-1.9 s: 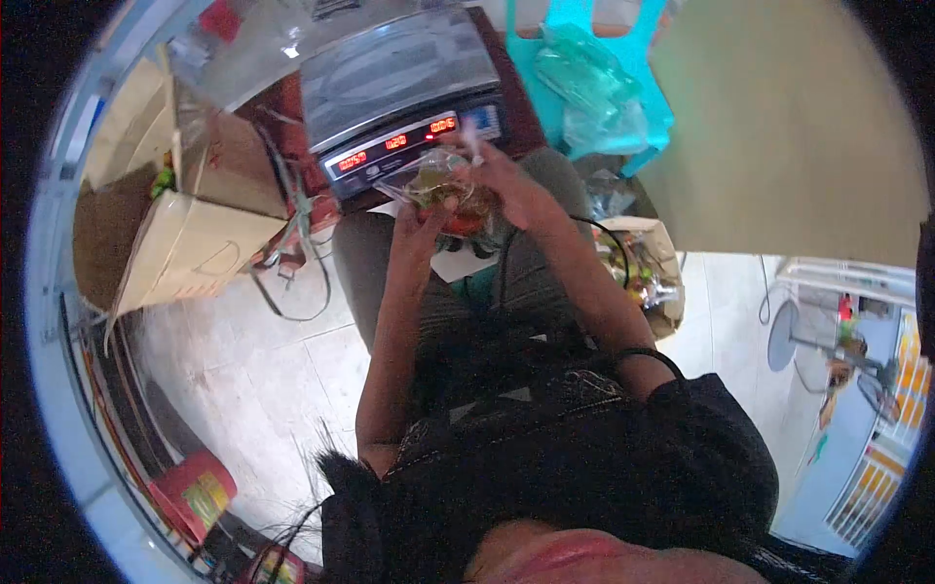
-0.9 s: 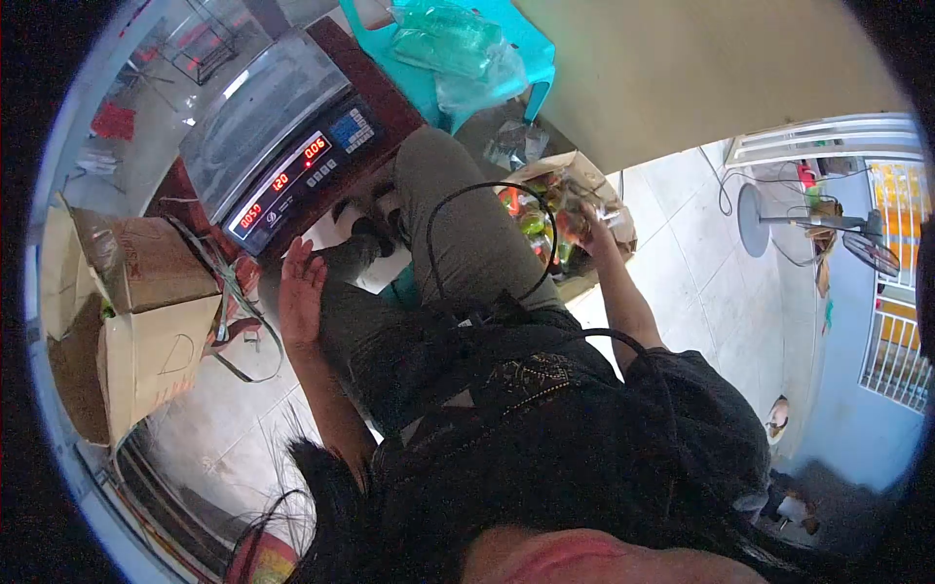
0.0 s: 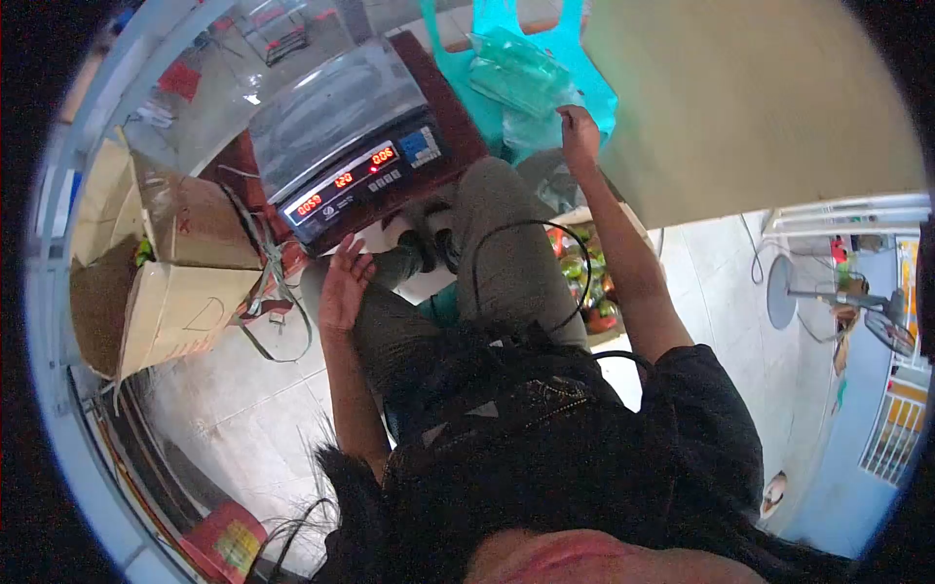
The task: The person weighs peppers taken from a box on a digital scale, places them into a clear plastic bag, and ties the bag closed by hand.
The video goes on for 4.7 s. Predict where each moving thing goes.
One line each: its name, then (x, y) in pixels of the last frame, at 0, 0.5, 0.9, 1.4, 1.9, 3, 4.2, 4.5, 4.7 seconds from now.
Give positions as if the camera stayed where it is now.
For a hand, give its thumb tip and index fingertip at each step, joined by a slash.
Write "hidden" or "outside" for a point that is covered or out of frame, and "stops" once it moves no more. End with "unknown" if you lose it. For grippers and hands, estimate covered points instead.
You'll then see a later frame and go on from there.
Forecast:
empty clear plastic bag: hidden (526, 77) (527, 73) (533, 81) (368, 190) (377, 260) (373, 270) stops
left hand: (335, 258)/(350, 236) (330, 255)/(352, 233) (331, 253)/(353, 232) (332, 259)/(351, 236) (322, 233)/(378, 203) (359, 231)/(369, 226) (327, 220)/(338, 218) (318, 221)/(334, 236) (304, 222)/(324, 233)
right hand: (566, 116)/(562, 109) (530, 106)/(537, 93) (561, 87)/(560, 88) (586, 43)/(577, 44) (397, 285)/(385, 270) (373, 190)/(369, 182) (356, 216)/(364, 221) (348, 217)/(359, 217) (343, 215)/(353, 215)

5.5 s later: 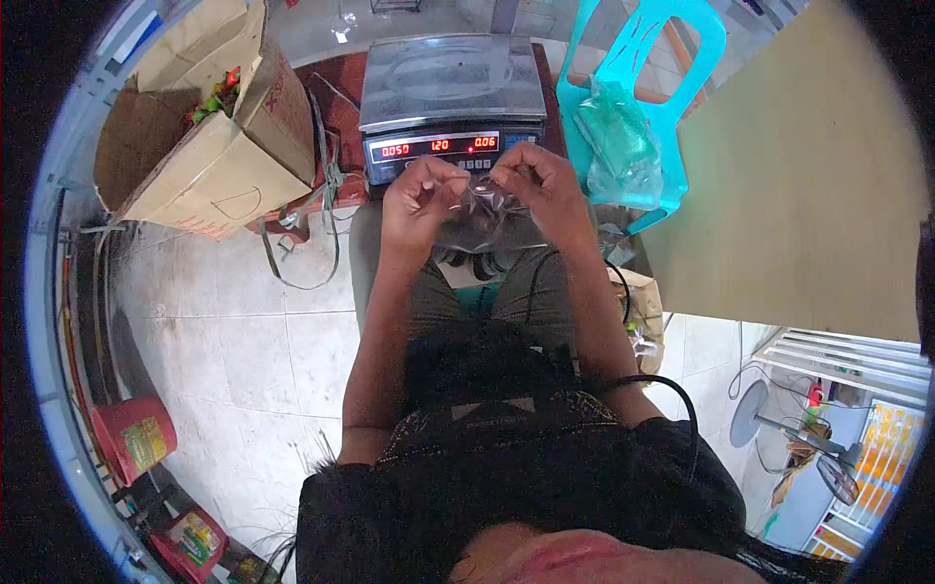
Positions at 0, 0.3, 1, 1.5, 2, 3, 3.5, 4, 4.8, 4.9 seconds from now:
empty clear plastic bag: (478, 216) (480, 214) (482, 221) (483, 215) (484, 215) (488, 204) (491, 211) (480, 241) stops
left hand: (461, 175)/(455, 183) (444, 172)/(438, 191) (451, 178)/(450, 184) (443, 177)/(439, 190) (442, 171)/(429, 196) (432, 162)/(431, 184) (430, 163)/(429, 184) (473, 188)/(457, 191) (468, 188)/(466, 190) (467, 188)/(465, 181)
right hand: (495, 173)/(502, 178) (498, 169)/(511, 182) (521, 179)/(523, 179) (523, 173)/(530, 184) (518, 165)/(530, 182) (545, 160)/(552, 174) (540, 163)/(548, 187) (477, 193)/(486, 193) (489, 186)/(491, 188) (488, 186)/(491, 189)

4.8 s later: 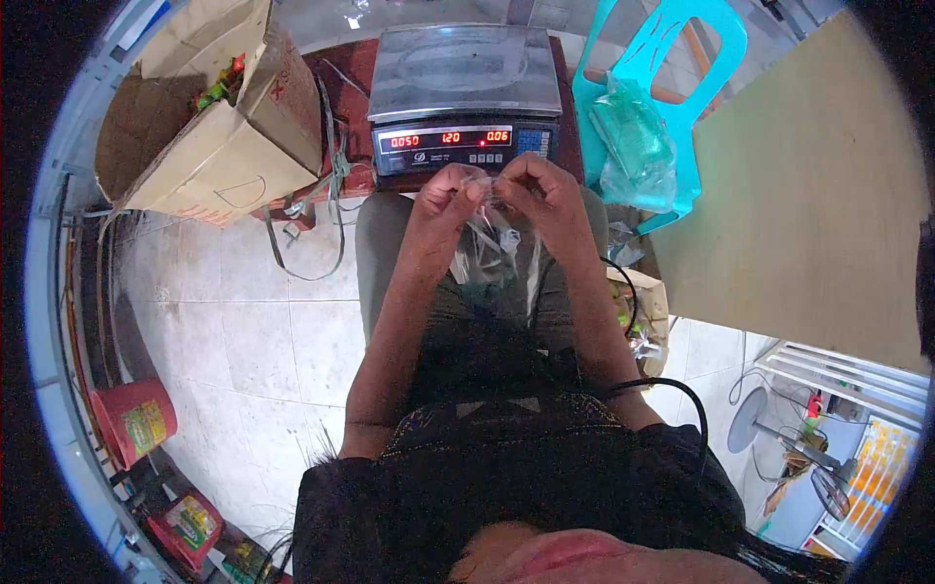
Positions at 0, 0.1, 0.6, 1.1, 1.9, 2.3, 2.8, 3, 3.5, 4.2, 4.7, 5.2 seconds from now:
empty clear plastic bag: (494, 245) (494, 242) (499, 246) (488, 230) (475, 212) (496, 215) (472, 204) (479, 216) (488, 198) (494, 185) (460, 191) (472, 199)
left hand: (479, 188)/(477, 189) (479, 188)/(476, 181) (485, 193)/(496, 188) (444, 165)/(458, 174) (437, 165)/(458, 166) (453, 210)/(470, 195) (418, 174)/(445, 175) (450, 199)/(465, 200) (430, 161)/(446, 167) (424, 142)/(445, 148) (410, 162)/(418, 178) (434, 176)/(455, 176)
right hand: (501, 187)/(503, 189) (500, 186)/(504, 189) (518, 165)/(513, 180) (496, 208)/(505, 213) (492, 206)/(484, 206) (531, 156)/(518, 171) (512, 178)/(500, 192) (534, 153)/(529, 181) (528, 179)/(510, 184) (561, 136)/(546, 165) (518, 153)/(512, 178) (380, 50)/(387, 48)

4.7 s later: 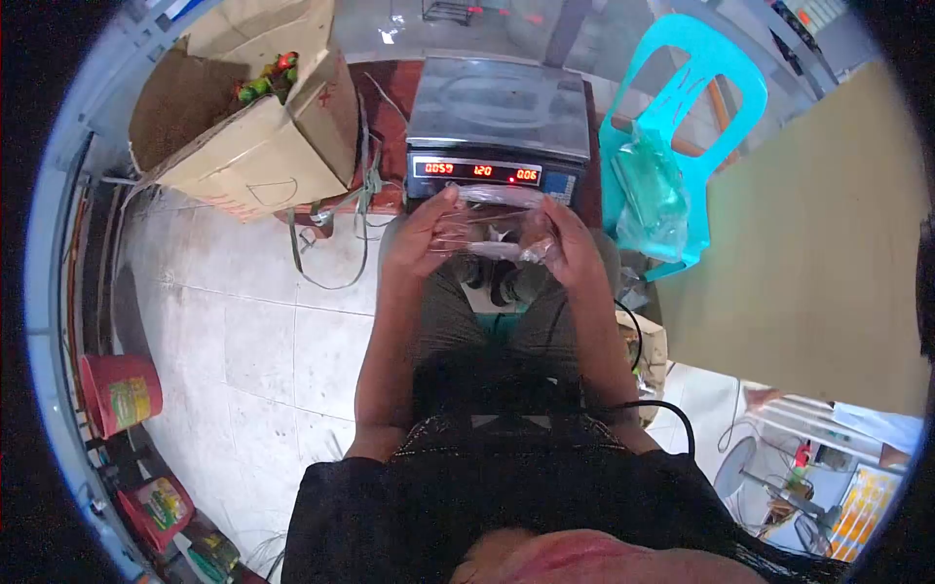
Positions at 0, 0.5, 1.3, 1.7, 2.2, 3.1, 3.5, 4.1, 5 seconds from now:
empty clear plastic bag: (495, 225) (500, 233) (464, 228) (479, 229) (481, 222) (484, 222) (499, 225) stops
handful of green peppers: hidden hidden (238, 95) (244, 99) (247, 103) (231, 58) (434, 2) (494, 96) (493, 110)
left hand: (451, 192)/(457, 208) (466, 206)/(485, 208) (453, 196)/(464, 207) (465, 197)/(482, 206) (465, 202)/(485, 204) (471, 197)/(480, 205) (483, 201)/(491, 209) stops
right hand: (552, 197)/(544, 219) (448, 83)/(452, 81) (242, 101)/(227, 85) (258, 98)/(243, 87) (256, 113)/(257, 114) (238, 42)/(240, 27) (457, 1)/outside (493, 106)/(505, 67) (484, 113)/(511, 68)

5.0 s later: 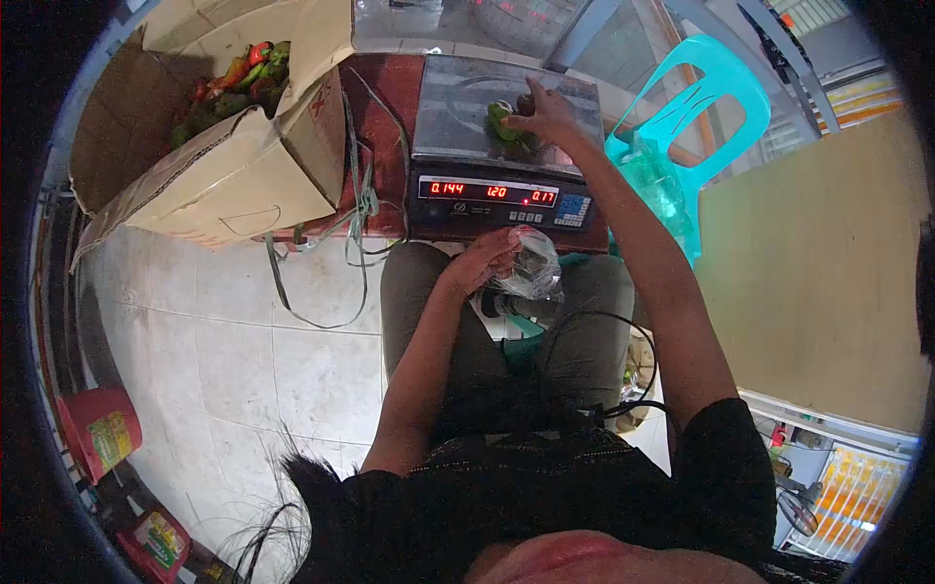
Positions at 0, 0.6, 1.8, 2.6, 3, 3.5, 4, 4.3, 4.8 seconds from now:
empty clear plastic bag: (529, 266) (528, 265) (498, 256) (500, 255) (506, 258) (499, 273) (500, 277) (506, 281) (513, 274)
red-orange pepper: hidden hidden hidden hidden hidden (247, 78) (203, 85) (188, 117) hidden
left hand: (512, 236)/(522, 241) (510, 236)/(520, 243) (492, 229)/(503, 244) (493, 229)/(506, 238) (496, 231)/(513, 233) (492, 235)/(506, 236) (496, 242)/(510, 234) (498, 243)/(513, 237) (502, 238)/(516, 239)
right hand: (500, 125)/(529, 75) (507, 83)/(525, 49) (197, 127)/(189, 116) (212, 146)/(213, 136) (215, 153)/(220, 140) (215, 98)/(224, 89) (227, 64)/(237, 47) (254, 88)/(254, 81) (230, 108)/(231, 98)

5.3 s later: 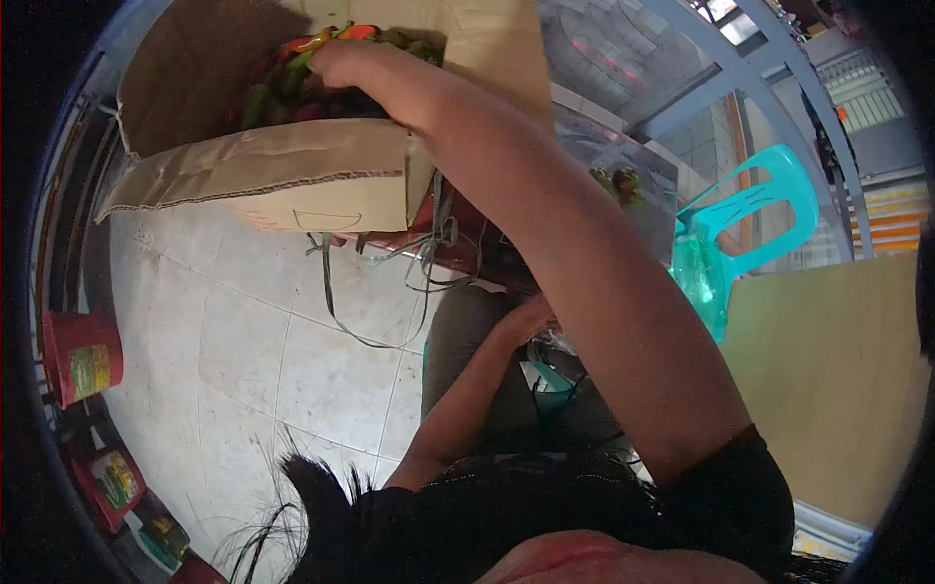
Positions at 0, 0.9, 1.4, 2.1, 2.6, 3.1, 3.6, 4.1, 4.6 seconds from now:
empty clear plastic bag: (552, 339) (593, 331) (587, 332) (578, 326) (580, 327) (576, 327) (575, 326) (573, 319) hidden
long green pepper: hidden (677, 222) (702, 175) (346, 13) hidden hidden hidden hidden hidden
left hand: (567, 298)/(577, 300) (585, 304)/(588, 307) (586, 312)/(591, 305) (578, 302)/(587, 304) (579, 299)/(589, 303) (576, 298)/(578, 309) stops
right hand: (307, 88)/(315, 72) (670, 231)/(686, 223) (693, 188)/(709, 179) (349, 13)/outside (393, 70)/(392, 68) (410, 73)/(403, 74) (405, 76)/(405, 70) (389, 70)/(387, 58) unknown

